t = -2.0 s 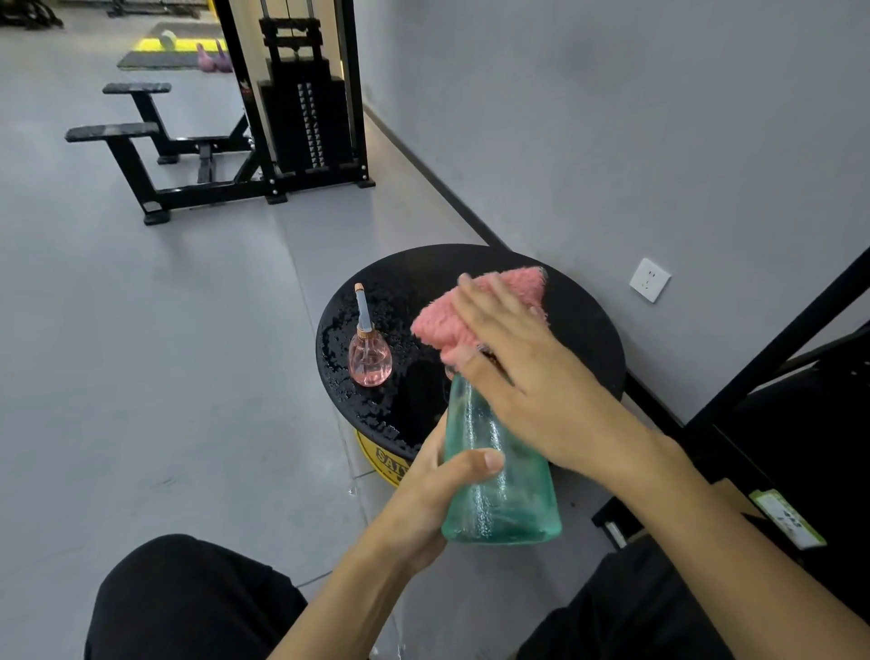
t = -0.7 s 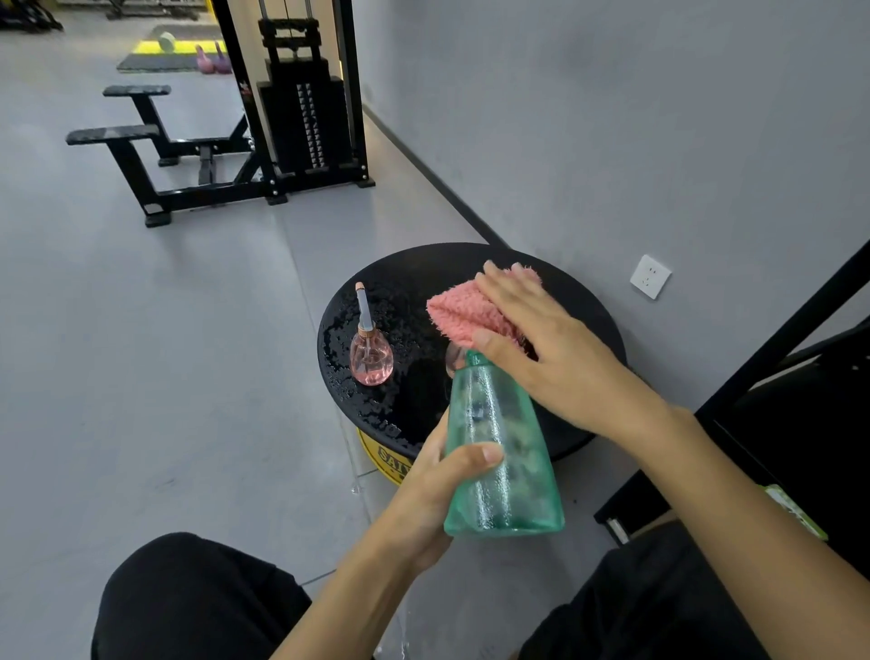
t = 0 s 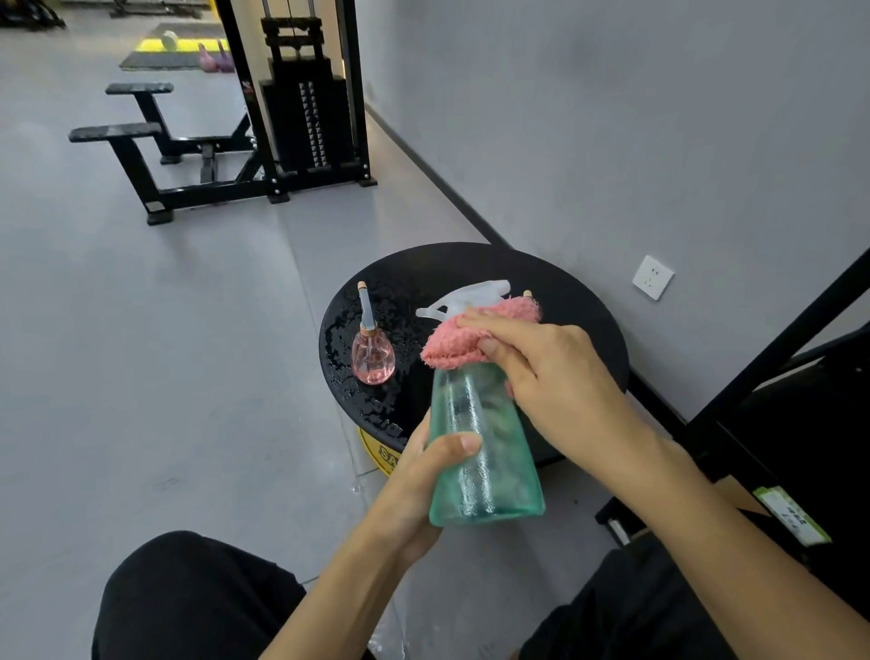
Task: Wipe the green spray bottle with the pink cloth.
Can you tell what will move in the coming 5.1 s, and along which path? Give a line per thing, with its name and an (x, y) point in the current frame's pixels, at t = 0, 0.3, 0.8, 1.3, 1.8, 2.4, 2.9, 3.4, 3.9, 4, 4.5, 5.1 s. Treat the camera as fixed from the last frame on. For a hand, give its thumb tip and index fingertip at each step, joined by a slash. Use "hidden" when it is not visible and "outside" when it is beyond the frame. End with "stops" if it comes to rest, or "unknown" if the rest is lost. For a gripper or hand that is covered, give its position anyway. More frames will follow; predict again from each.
green spray bottle: (477, 414) (446, 386) (456, 391) (463, 393) (469, 392) (466, 386) (478, 391) (476, 393) (474, 395) (464, 387) (471, 391) (466, 394)
pink cloth: (476, 335) (463, 385) (458, 374) (467, 361) (464, 349) (453, 385) (474, 351) (470, 348) (470, 343) (457, 371) (468, 344) (461, 339)
left hand: (496, 455)/(502, 402) (468, 434)/(490, 386) (468, 418)/(485, 404) (463, 412)/(495, 391) (458, 395)/(500, 395) (470, 463)/(496, 420) (482, 433)/(506, 407) (481, 435)/(517, 423) (475, 459)/(514, 426) (470, 455)/(500, 427) (470, 443)/(509, 419) (454, 419)/(500, 419)
right hand: (478, 341)/(452, 317) (470, 384)/(441, 347) (464, 404)/(474, 318) (470, 378)/(484, 313) (470, 369)/(477, 297) (447, 418)/(454, 326) (473, 372)/(471, 303) (471, 373)/(469, 302) (476, 364)/(472, 292) (461, 411)/(448, 331) (474, 369)/(469, 300) (470, 366)/(463, 300)

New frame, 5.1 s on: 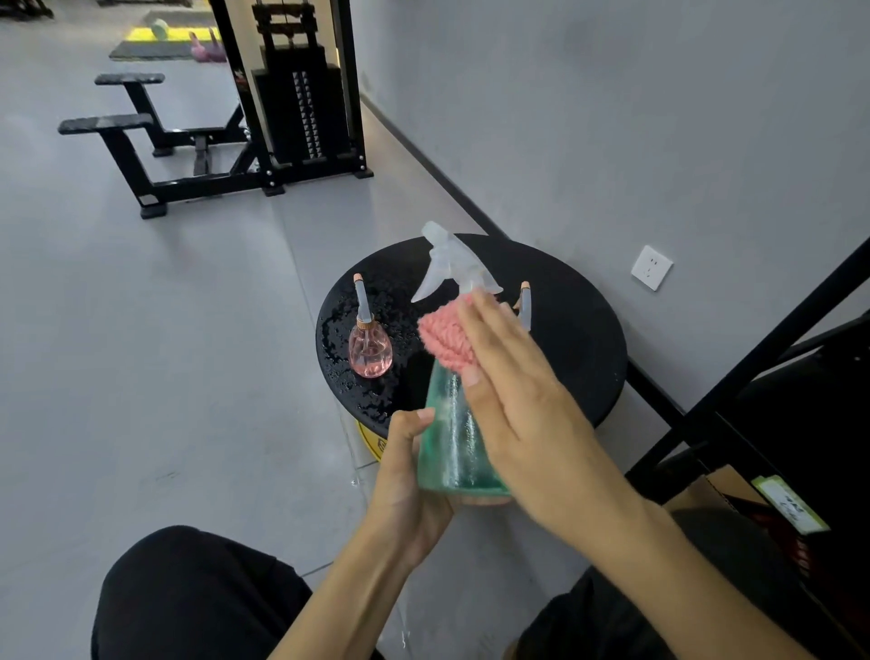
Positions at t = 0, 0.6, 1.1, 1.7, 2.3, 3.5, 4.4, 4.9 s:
green spray bottle: (462, 386) (457, 388) (456, 391) (456, 385) (460, 384) (480, 391) (491, 418) (472, 427)
pink cloth: (457, 331) (450, 357) (450, 346) (445, 369) (453, 377) (481, 288) (451, 277) (432, 303)
left hand: (450, 412)/(497, 412) (434, 402)/(478, 418) (439, 400)/(484, 413) (432, 400)/(475, 422) (437, 395)/(483, 396) (440, 390)/(499, 394) (505, 465)/(517, 414) (487, 461)/(500, 417)
right hand: (466, 358)/(459, 291) (458, 397)/(448, 317) (458, 378)/(451, 303) (452, 410)/(442, 333) (452, 418)/(452, 335) (516, 287)/(495, 250) (437, 310)/(429, 249) (413, 353)/(391, 297)

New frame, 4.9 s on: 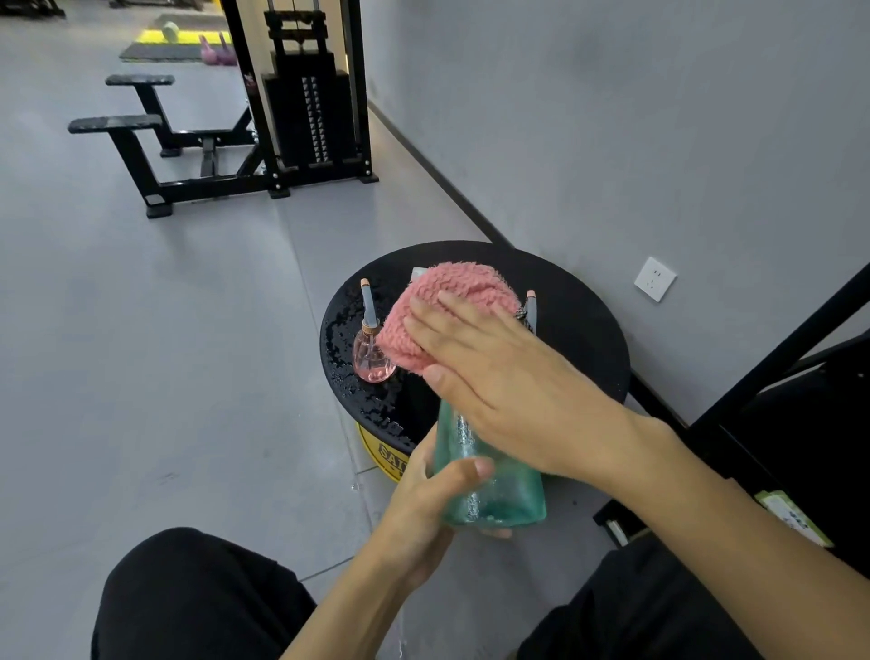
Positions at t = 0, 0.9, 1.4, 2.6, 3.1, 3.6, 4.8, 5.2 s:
green spray bottle: (483, 435) (487, 428) (491, 431) (493, 437) (487, 437) (480, 431) (494, 422) (445, 399)
pink cloth: (446, 312) (461, 311) (463, 313) (447, 323) (449, 324) (457, 331) (482, 321) (465, 381)
left hand: (499, 471)/(510, 426) (502, 473)/(516, 425) (507, 474)/(517, 424) (518, 488)/(515, 426) (507, 486)/(512, 426) (493, 484)/(504, 430) (530, 493)/(522, 422) (449, 448)/(483, 407)
right hand: (427, 361)/(405, 304) (450, 355)/(451, 291) (456, 361)/(466, 278) (430, 353)/(424, 286) (438, 363)/(438, 289) (459, 385)/(457, 302) (497, 342)/(483, 308) (482, 402)/(470, 354)

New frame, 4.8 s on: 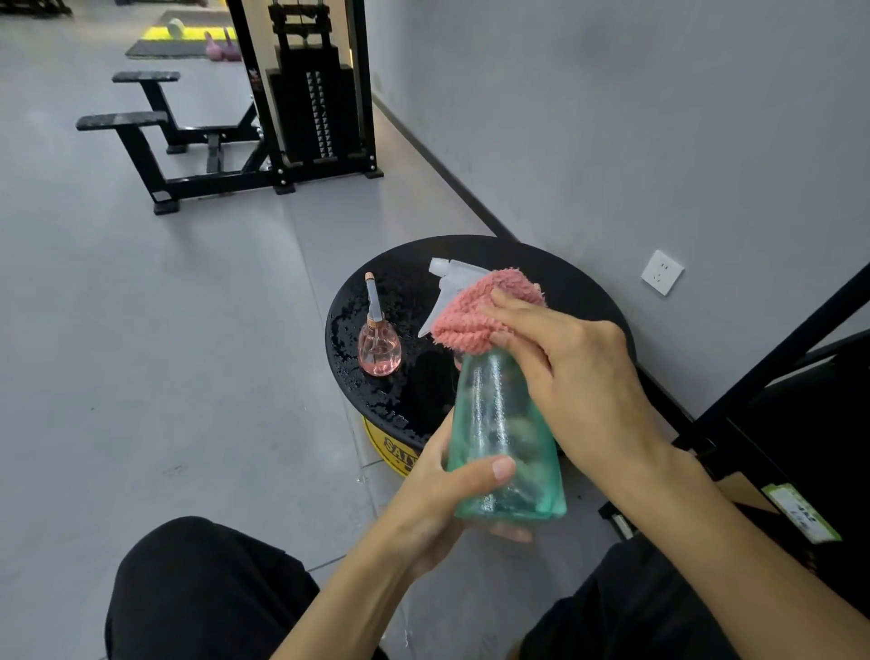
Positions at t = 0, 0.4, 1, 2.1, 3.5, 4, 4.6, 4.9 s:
green spray bottle: (498, 411) (448, 389) (467, 395) (485, 400) (464, 381) (465, 382) (461, 384) (486, 392)
pink cloth: (485, 312) (469, 371) (467, 344) (476, 329) (468, 362) (465, 370) (468, 379) (498, 320)
left hand: (533, 480)/(525, 412) (452, 435)/(487, 398) (493, 447)/(481, 399) (494, 457)/(529, 427) (463, 432)/(502, 430) (476, 459)/(498, 425) (469, 448)/(503, 416) (483, 448)/(521, 411)
right hand: (501, 332)/(486, 299) (485, 391)/(473, 344) (488, 369)/(483, 304) (486, 350)/(487, 282) (449, 418)/(491, 308) (438, 434)/(469, 322) (443, 438)/(474, 328) (491, 344)/(506, 279)

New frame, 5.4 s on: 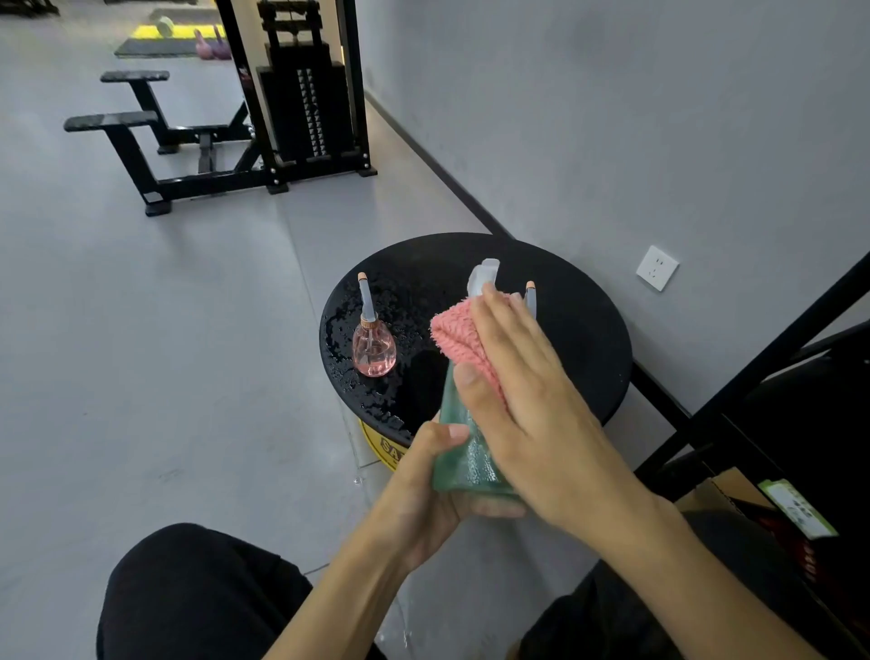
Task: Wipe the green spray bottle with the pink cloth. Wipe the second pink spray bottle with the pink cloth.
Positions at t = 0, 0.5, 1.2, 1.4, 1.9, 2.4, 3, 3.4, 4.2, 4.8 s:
green spray bottle: (476, 397) (469, 402) (453, 404) (438, 365) (433, 358) (421, 344) stops
pink cloth: (472, 339) (462, 339) (449, 376) (449, 418) (503, 419) (512, 427) (510, 437) (518, 417) (547, 442) (538, 425)
pink spray bottle with white trigger and red collar: (473, 320) (473, 320) (473, 320) (473, 320) (473, 320) (473, 320) (473, 320) (473, 320) (479, 322) (477, 345)
left hand: (488, 444)/(519, 417) (415, 387)/(508, 390) (390, 384)/(488, 390) (375, 357)/(467, 377) (457, 376)/(446, 365) (431, 370)/(426, 349) (422, 361)/(423, 337) (414, 371)/(404, 343) (489, 350)/(481, 334) (481, 388)/(472, 348)
right hand: (463, 363)/(477, 281) (447, 364)/(455, 287) (432, 420)/(435, 339) (424, 490)/(418, 403) (524, 418)/(494, 372) (527, 426)/(501, 396) (523, 443)/(497, 408) (533, 418)/(511, 386) (559, 447)/(541, 410) (549, 426)/(530, 392)

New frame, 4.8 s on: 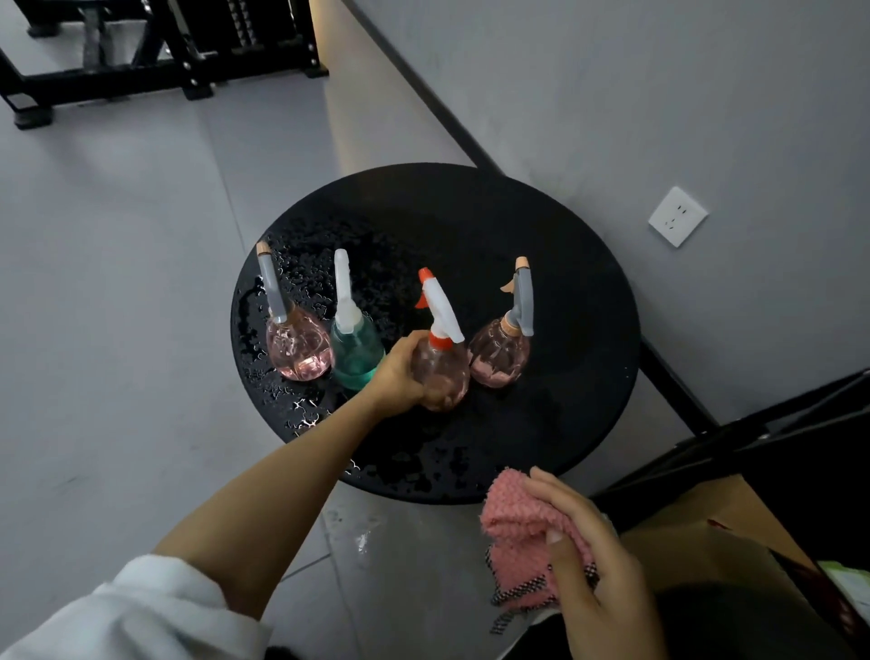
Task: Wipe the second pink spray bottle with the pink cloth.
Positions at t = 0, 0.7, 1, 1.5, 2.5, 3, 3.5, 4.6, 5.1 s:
pink cloth: (530, 538) (394, 462) outside outside outside hidden hidden outside outside
pink spray bottle with white trigger and red collar: (440, 357) (395, 566) outside outside outside outside outside outside outside
left hand: (448, 403)/(437, 343) (434, 632)/(465, 439) unknown
right hand: (546, 531)/(517, 480) (430, 511)/(399, 401) unknown

